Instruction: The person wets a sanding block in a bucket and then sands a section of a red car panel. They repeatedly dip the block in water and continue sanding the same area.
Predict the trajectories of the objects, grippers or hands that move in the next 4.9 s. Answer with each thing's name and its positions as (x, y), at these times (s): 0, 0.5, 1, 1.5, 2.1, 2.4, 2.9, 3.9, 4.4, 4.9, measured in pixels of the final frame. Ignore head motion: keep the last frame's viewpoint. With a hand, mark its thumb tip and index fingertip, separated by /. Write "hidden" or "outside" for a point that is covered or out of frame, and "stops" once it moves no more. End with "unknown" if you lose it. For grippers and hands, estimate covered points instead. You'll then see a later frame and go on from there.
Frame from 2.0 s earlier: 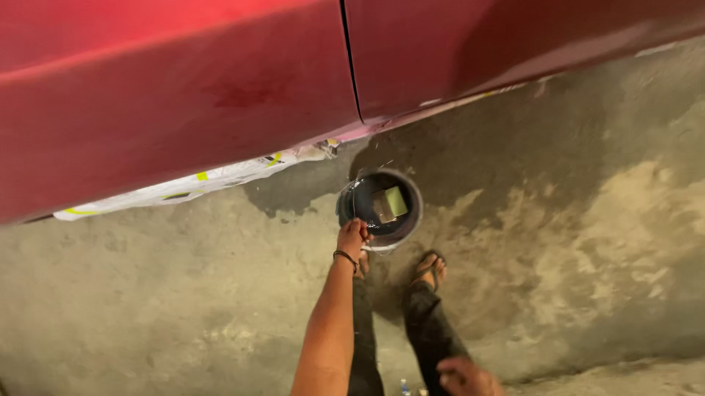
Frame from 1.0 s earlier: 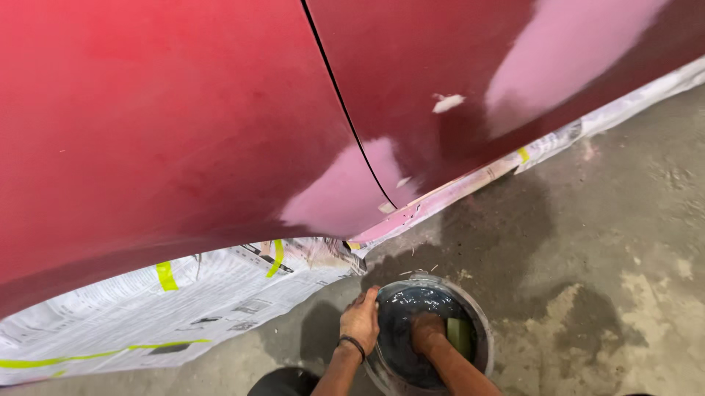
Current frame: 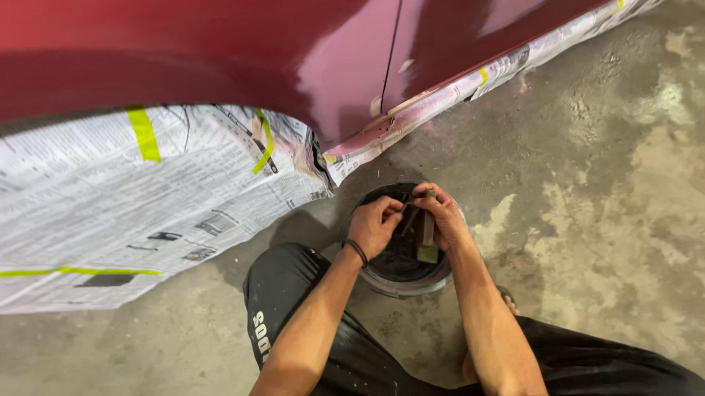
green sanding block: (427, 253) (427, 253) (427, 253) (427, 253) (427, 253) (427, 253) (427, 253) (431, 224) (433, 208) (457, 209)
folded dark sandpaper sheet: (408, 211) (407, 171) (363, 185) (374, 211) (397, 206) (398, 176) (381, 178) (384, 180) (388, 180) (427, 192)
sandpaper piece with tan backing: hidden hidden hidden (381, 215) (417, 212) (411, 221) (399, 240) stops
left hand: (402, 211)/(399, 198) (385, 162)/(385, 157) (350, 176)/(346, 173) (356, 204)/(365, 203) (413, 219)/(409, 207) (394, 174)/(393, 180) (381, 169)/(380, 167) (377, 184)/(381, 161) (384, 189)/(387, 178) (417, 215)/(419, 186)
right hand: (420, 199)/(418, 190) (396, 238)/(392, 229) (375, 254)/(383, 225) (390, 225)/(386, 219) (442, 208)/(418, 208) (419, 224)/(412, 219) (406, 210)/(405, 206) (407, 227)/(425, 208) (436, 191)/(424, 187) (450, 191)/(444, 177)

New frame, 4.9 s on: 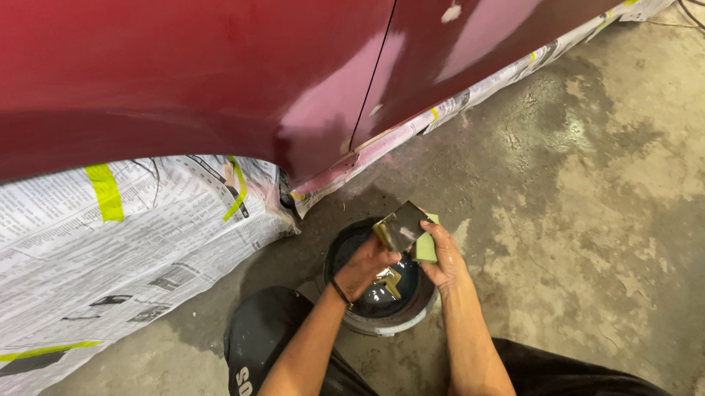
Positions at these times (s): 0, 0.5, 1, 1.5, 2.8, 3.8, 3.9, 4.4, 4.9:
round bucket with gray rim: (381, 276) (381, 276) (381, 276) (381, 276) (375, 273) (393, 265) (393, 260) (382, 270) (392, 260)
green sanding block: (426, 241) (433, 224) (384, 220) (374, 232) (472, 30) (471, 49) (489, 25) outside (468, 26)
folded dark sandpaper sheet: (401, 227) (366, 215) (364, 223) (370, 232) (431, 32) (417, 50) (432, 24) outside (405, 30)
left hand: (395, 250)/(393, 222) (373, 225)/(374, 217) (376, 242)/(378, 198) (358, 225)/(371, 208) (339, 236)/(331, 222) (354, 236)/(327, 232) (353, 235)/(328, 231) (349, 237)/(327, 237) (353, 235)/(330, 232)
right hand: (422, 224)/(414, 212) (434, 223)/(441, 196) (382, 236)/(394, 211) (382, 239)/(382, 222) (428, 36)/(468, 27) (419, 42)/(448, 36) (423, 33)/(452, 29) (439, 13)/(474, 12) (422, 34)/(453, 27)

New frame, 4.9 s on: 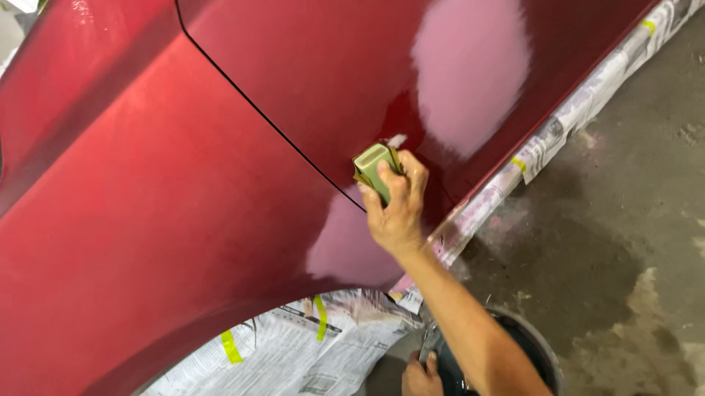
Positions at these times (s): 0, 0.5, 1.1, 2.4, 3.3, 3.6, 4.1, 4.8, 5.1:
round bucket with gray rim: (490, 359) (485, 365) (494, 368) (486, 367) (490, 355) (463, 347) (430, 326) (481, 362) (486, 361)
green sanding block: (378, 172) (386, 165) (402, 136) (406, 155) (397, 160) (391, 118) (377, 165) (375, 173) (384, 176)
folded dark sandpaper sheet: (362, 177) (368, 171) (384, 141) (390, 160) (383, 168) (373, 122) (363, 172) (361, 179) (370, 182)
left hand: (435, 335)/(418, 333) (431, 336)/(408, 334) (439, 338)/(423, 339) (437, 343)/(426, 344) (434, 335)/(418, 335) (432, 328)/(410, 329) (416, 327)/(397, 319) (432, 336)/(417, 339) (433, 338)/(423, 342)
right hand: (381, 168)/(401, 150) (383, 174)/(396, 157) (391, 170)/(409, 154) (397, 166)/(412, 144) (387, 169)/(399, 146) (381, 154)/(392, 134) (379, 174)/(389, 156) (374, 179)/(388, 154) (378, 176)/(393, 150)

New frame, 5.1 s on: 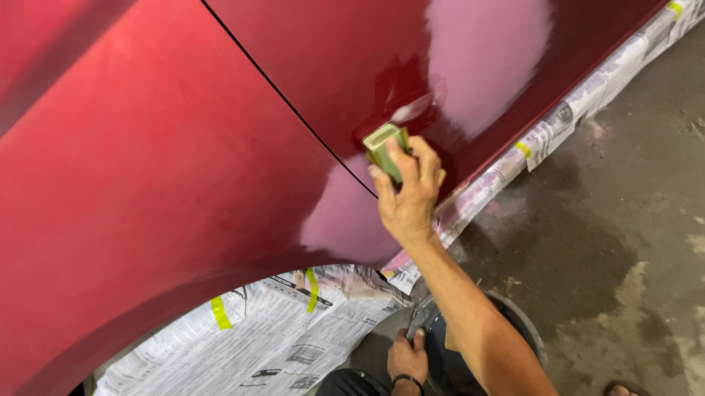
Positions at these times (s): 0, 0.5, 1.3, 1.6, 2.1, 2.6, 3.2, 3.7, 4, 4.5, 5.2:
green sanding block: (388, 152) (415, 101) (418, 102) (435, 121) (386, 146) (434, 120) (406, 144) (402, 127) (385, 154) (410, 127) (369, 158)
folded dark sandpaper sheet: (372, 157) (399, 103) (402, 102) (419, 116) (370, 150) (419, 117) (392, 150) (386, 133) (371, 161) (393, 133) (352, 170)
right hand: (382, 151)/(400, 124) (396, 136)/(416, 111) (396, 140)/(416, 115) (403, 146)/(424, 121) (386, 152)/(404, 125) (405, 146)/(426, 122) (394, 147)/(407, 120) (387, 144)/(400, 116) (384, 155)/(397, 128) (399, 142)/(418, 116) (373, 159)/(385, 134)

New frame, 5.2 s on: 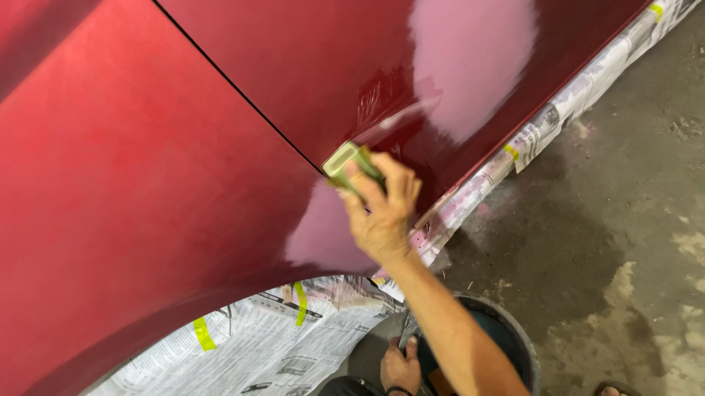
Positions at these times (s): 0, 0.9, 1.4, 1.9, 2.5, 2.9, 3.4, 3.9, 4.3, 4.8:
round bucket with gray rim: (469, 350) (478, 339) (478, 355) (461, 340) (442, 345) (446, 336) (457, 356) (459, 376) (451, 358) (458, 384)
green sanding block: (354, 169) (365, 143) (373, 125) (401, 123) (413, 123) (394, 147) (411, 132) (414, 134) (402, 140) (531, 246)
folded dark sandpaper sheet: (337, 181) (350, 149) (358, 128) (388, 120) (399, 122) (380, 146) (404, 121) (408, 124) (393, 131) (527, 235)
left hand: (414, 331)/(401, 332) (423, 322)/(415, 329) (423, 326)/(416, 333) (409, 322)/(395, 313) (406, 332)/(366, 321) (413, 320)/(396, 305) (416, 323)/(412, 321) (413, 326)/(406, 324) (412, 321)/(401, 315) (457, 365)/(452, 353)
right hand: (358, 170)/(369, 145) (483, 359)/(481, 343) (371, 149)/(389, 121) (387, 137)/(409, 121) (392, 146)/(418, 123) (392, 138)/(419, 113) (404, 132)/(432, 112) (407, 135)/(436, 116) (399, 131)/(424, 108) (526, 244)/(553, 230)

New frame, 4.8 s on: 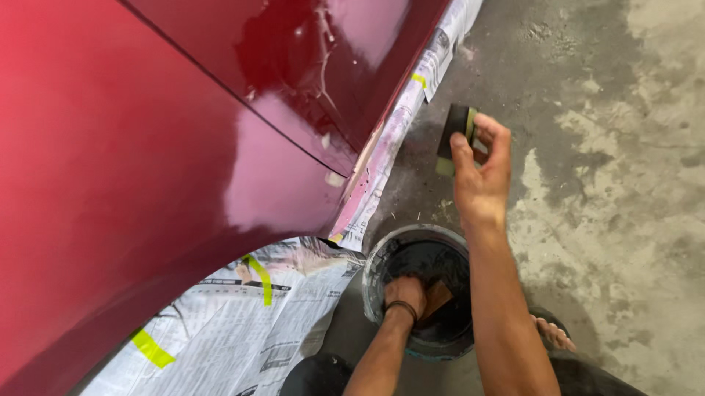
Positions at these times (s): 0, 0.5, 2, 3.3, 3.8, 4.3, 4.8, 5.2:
green sanding block: (459, 140) (357, 176) (319, 160) (290, 121) (325, 147) (316, 162) (330, 154) (322, 166)
folded dark sandpaper sheet: (454, 131) (356, 166) (311, 150) (276, 120) (313, 151) (302, 162) (323, 145) (315, 158)
left hand: (426, 286)/(418, 279) (307, 202)/(316, 176) (238, 139)/(247, 95) (237, 132)/(244, 84) (232, 139)/(237, 78) stops
right hand: (455, 138)/(472, 120) (360, 169)/(374, 155) (317, 158)/(332, 152) (304, 154)/(307, 136) (309, 150)/(319, 135) (308, 157)/(323, 139) (323, 157)/(337, 146) (322, 159)/(336, 151)

